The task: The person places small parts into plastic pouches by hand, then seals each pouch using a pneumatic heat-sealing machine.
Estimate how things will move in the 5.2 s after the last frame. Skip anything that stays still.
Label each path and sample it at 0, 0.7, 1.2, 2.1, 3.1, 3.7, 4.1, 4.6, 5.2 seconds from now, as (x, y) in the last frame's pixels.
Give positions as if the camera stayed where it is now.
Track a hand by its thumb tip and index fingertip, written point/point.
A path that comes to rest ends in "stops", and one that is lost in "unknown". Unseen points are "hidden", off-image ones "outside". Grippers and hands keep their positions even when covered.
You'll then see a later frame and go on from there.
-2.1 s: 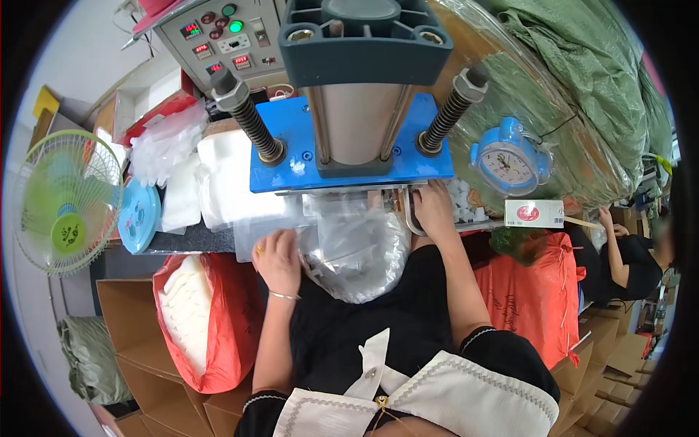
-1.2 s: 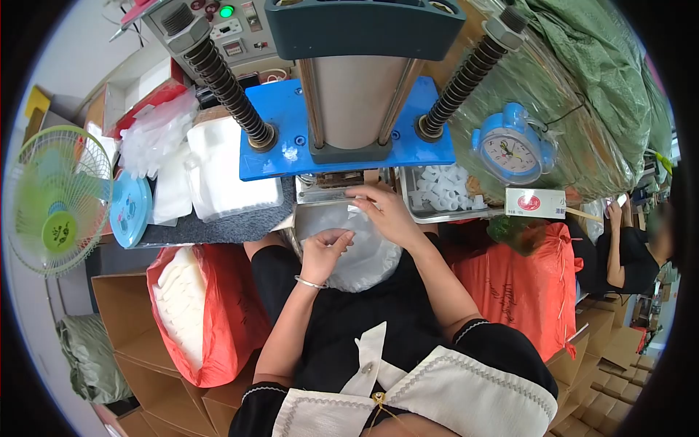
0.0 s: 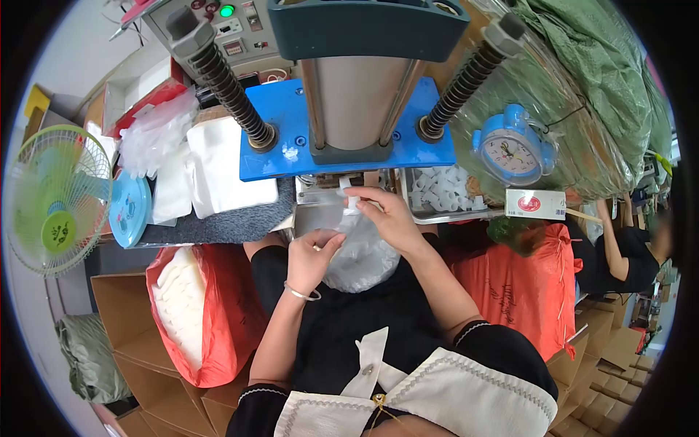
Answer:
clear plastic pouch: (334, 229) (340, 210) (340, 210) hidden hidden hidden hidden hidden hidden
clear plastic pouch: hidden hidden (263, 224) (348, 218) (330, 196) hidden hidden hidden hidden
clear plastic pouch: hidden hidden hidden hidden (339, 227) (348, 217) (335, 203) (335, 203) hidden
clear plastic pouch: hidden hidden hidden hidden hidden hidden (249, 201) (331, 225) (346, 212)
white plastic spout: hidden hidden (425, 191) (351, 185) (345, 180) hidden hidden hidden hidden
white plastic spout: hidden hidden hidden hidden (361, 214) (345, 179) (343, 182) (341, 186) hidden
left hand: (341, 237)/(337, 239) (279, 192)/(245, 173) (270, 231)/(269, 232) (342, 209)/(345, 217) (333, 243)/(326, 243) (335, 201)/(337, 210) (298, 229)/(271, 202) (338, 246)/(332, 247) (331, 206)/(318, 204)
right hand: (361, 205)/(348, 192) (416, 182)/(417, 169) (422, 195)/(424, 185) (374, 199)/(380, 187) (365, 209)/(364, 206) (412, 174)/(410, 166) (423, 167)/(425, 155) (359, 211)/(356, 203) (420, 177)/(419, 169)

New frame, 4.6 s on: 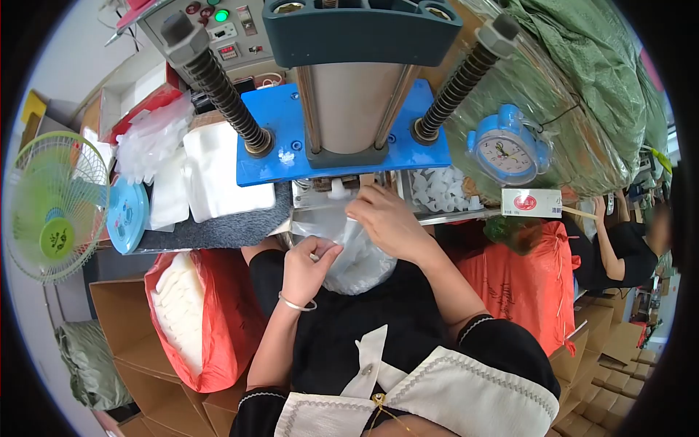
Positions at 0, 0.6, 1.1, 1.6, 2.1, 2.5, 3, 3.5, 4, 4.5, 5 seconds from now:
clear plastic pouch: (329, 228) (343, 215) (333, 200) hidden hidden hidden hidden hidden hidden hidden hidden
clear plastic pouch: hidden hidden (303, 242) (333, 229) (344, 220) (330, 210) (330, 210) hidden hidden hidden hidden
clear plastic pouch: hidden hidden hidden hidden hidden hidden (329, 229) (339, 220) (338, 212) hidden hidden
clear plastic pouch: hidden hidden hidden hidden hidden hidden hidden hidden (249, 218) (328, 229) (333, 226)
white plastic spout: hidden hidden (372, 208) (358, 202) (340, 182) (339, 184) (338, 185) hidden hidden hidden hidden
white plastic spout: hidden hidden hidden hidden hidden hidden (354, 204) (337, 182) hidden hidden hidden
left hand: (336, 249)/(330, 250) (328, 209)/(315, 207) (307, 254)/(302, 251) (337, 235)/(335, 236) (327, 201)/(331, 209) (284, 217)/(251, 196) (332, 247)/(324, 248) (327, 210)/(331, 216) (296, 237)/(279, 218) (340, 242)/(334, 242) (345, 230)/(345, 235)
right hand: (356, 214)/(352, 206) (416, 179)/(414, 170) (381, 205)/(376, 191) (362, 200)/(356, 188) (401, 187)/(405, 176) (413, 178)/(416, 169) (364, 203)/(353, 188) (399, 177)/(398, 167) (410, 175)/(412, 169) (347, 213)/(345, 201) (350, 204)/(354, 194)

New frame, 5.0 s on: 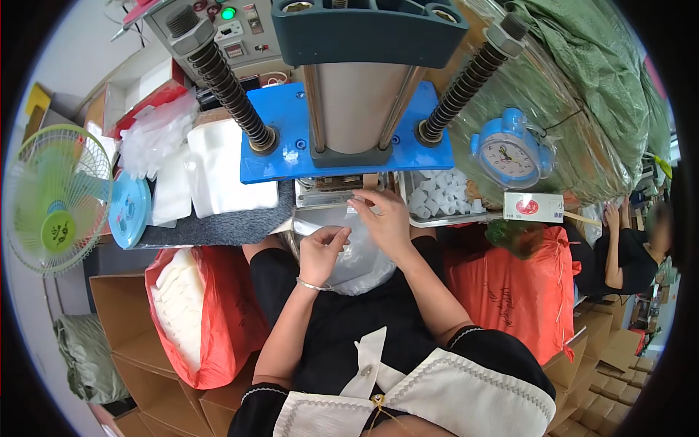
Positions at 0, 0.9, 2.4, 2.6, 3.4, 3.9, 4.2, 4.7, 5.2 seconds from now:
clear plastic pouch: hidden (257, 231) (346, 219) (338, 217) hidden hidden hidden hidden hidden
clear plastic pouch: hidden hidden hidden hidden hidden (254, 227) (253, 228) (336, 226) (335, 229)
white plastic spout: hidden hidden hidden hidden hidden hidden (413, 175) (367, 207) (356, 213)
left hand: (347, 230)/(347, 235) (276, 237)/(273, 238) (327, 210)/(324, 208) (302, 243)/(292, 228) (317, 264)/(310, 259) (290, 232)/(283, 218) (269, 227)/(266, 226) (340, 244)/(337, 246) (344, 244)/(342, 246)
right hand: (352, 204)/(357, 195) (423, 188)/(425, 178) (341, 272)/(336, 255) (333, 250)/(335, 235) (422, 212)/(424, 208) (421, 180)/(422, 164) (418, 179)/(419, 167) (371, 208)/(369, 199) (357, 212)/(366, 213)

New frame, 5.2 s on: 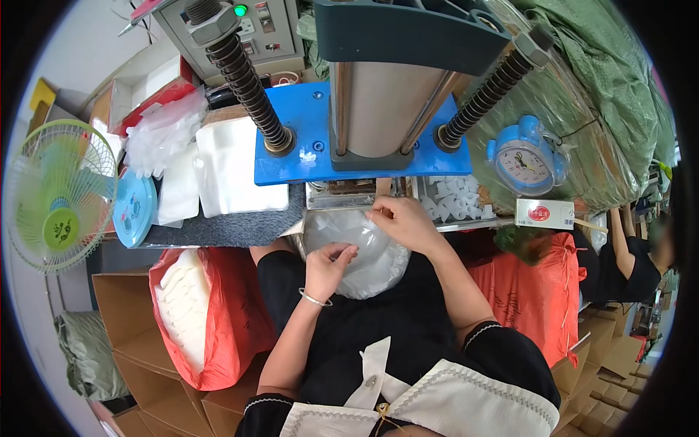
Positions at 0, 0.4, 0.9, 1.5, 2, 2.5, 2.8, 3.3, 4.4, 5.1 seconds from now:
clear plastic pouch: (347, 233) (348, 232) (358, 218) (355, 202) hidden hidden hidden hidden hidden hidden
clear plastic pouch: hidden hidden hidden hidden hidden hidden hidden (348, 237) (355, 215) (341, 203)
white plastic spout: hidden hidden hidden (391, 205) (376, 205) (356, 184) hidden hidden hidden hidden
left hand: (355, 248)/(353, 250) (357, 246)/(356, 246) (349, 203)/(343, 208) (343, 253)/(333, 249) (354, 241)/(351, 243) (343, 205)/(347, 215) (300, 203)/(262, 184) (346, 253)/(338, 254) (335, 198)/(325, 205) (350, 249)/(341, 252)
right hand: (370, 216)/(379, 217) (365, 220)/(375, 220) (427, 173)/(425, 169) (392, 210)/(392, 196) (380, 200)/(380, 189) (420, 189)/(420, 178) (428, 190)/(425, 177) (383, 226)/(371, 218) (428, 203)/(426, 192) (375, 214)/(364, 204)

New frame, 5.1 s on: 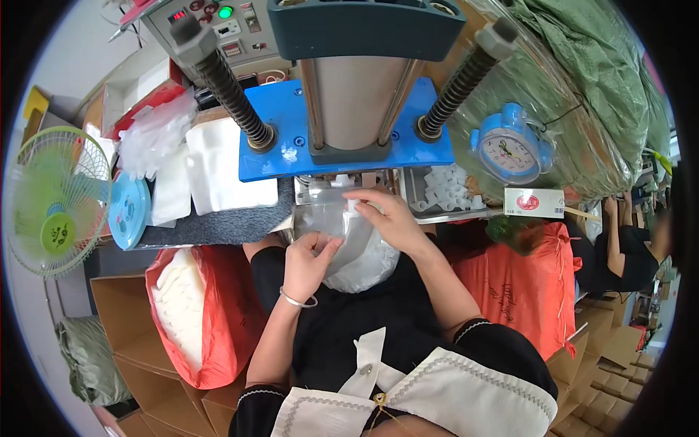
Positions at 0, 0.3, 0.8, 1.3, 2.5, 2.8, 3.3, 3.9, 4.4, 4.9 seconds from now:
clear plastic pouch: (332, 227) (339, 218) (333, 202) (333, 202) hidden hidden hidden hidden hidden hidden
clear plastic pouch: hidden hidden (250, 219) (331, 225) (339, 202) (339, 202) hidden hidden hidden hidden
clear plastic pouch: hidden hidden hidden hidden (248, 213) (310, 228) (338, 223) (345, 211) (338, 209) hidden
clear plastic pouch: hidden hidden hidden hidden hidden hidden hidden hidden (261, 230) (334, 223)
white plastic spout: (353, 205) (341, 180) (342, 184) (342, 187) hidden hidden hidden hidden hidden hidden
white plastic spout: hidden hidden (418, 179) (350, 203) hidden hidden hidden hidden hidden hidden
white plastic spout: hidden hidden hidden hidden hidden (375, 202) (359, 206) hidden hidden hidden
white plastic spout: hidden hidden hidden hidden hidden hidden hidden hidden (397, 194) (353, 201)
left hand: (338, 243)/(330, 246) (335, 208)/(335, 214) (290, 228)/(277, 214) (339, 236)/(336, 238) (293, 228)/(278, 209) (326, 243)/(315, 242) (343, 232)/(340, 233) (335, 190)/(335, 203) (276, 235)/(272, 237) (340, 227)/(340, 232)
right hand: (361, 207)/(350, 197) (401, 184)/(402, 172) (411, 181)/(420, 171) (347, 205)/(347, 193) (422, 169)/(424, 159) (380, 208)/(380, 193) (359, 200)/(360, 188) (426, 188)/(426, 178) (403, 198)/(402, 183) (358, 199)/(351, 190)

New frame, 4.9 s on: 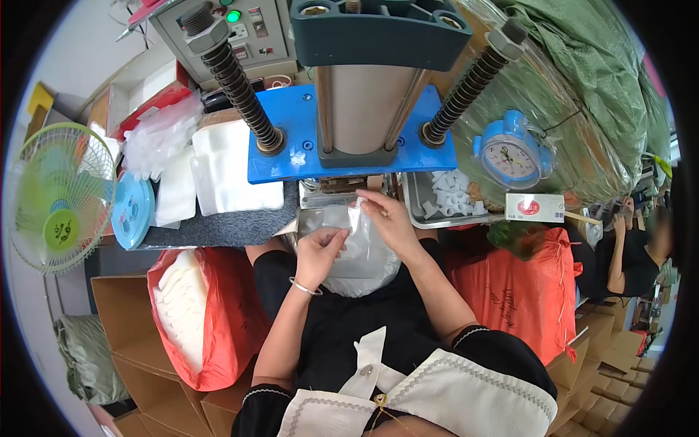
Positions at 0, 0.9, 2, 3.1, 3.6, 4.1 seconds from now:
clear plastic pouch: (339, 227) (342, 201) hidden hidden hidden hidden
clear plastic pouch: hidden (314, 234) (343, 213) hidden hidden hidden
clear plastic pouch: hidden hidden (255, 223) (343, 216) (343, 216) hidden
clear plastic pouch: hidden hidden hidden hidden (330, 226) (351, 221)
white plastic spout: hidden hidden hidden hidden (369, 203) (348, 183)
left hand: (344, 231)/(344, 236) (313, 248)/(307, 247) (292, 233)/(279, 222) (279, 188)/(238, 175) (329, 249)/(322, 250) (338, 203)/(340, 213)
right hand: (363, 204)/(356, 194) (395, 203)/(388, 193) (420, 182)/(424, 179) (424, 182)/(425, 174) (373, 206)/(370, 189) (414, 181)/(416, 172)

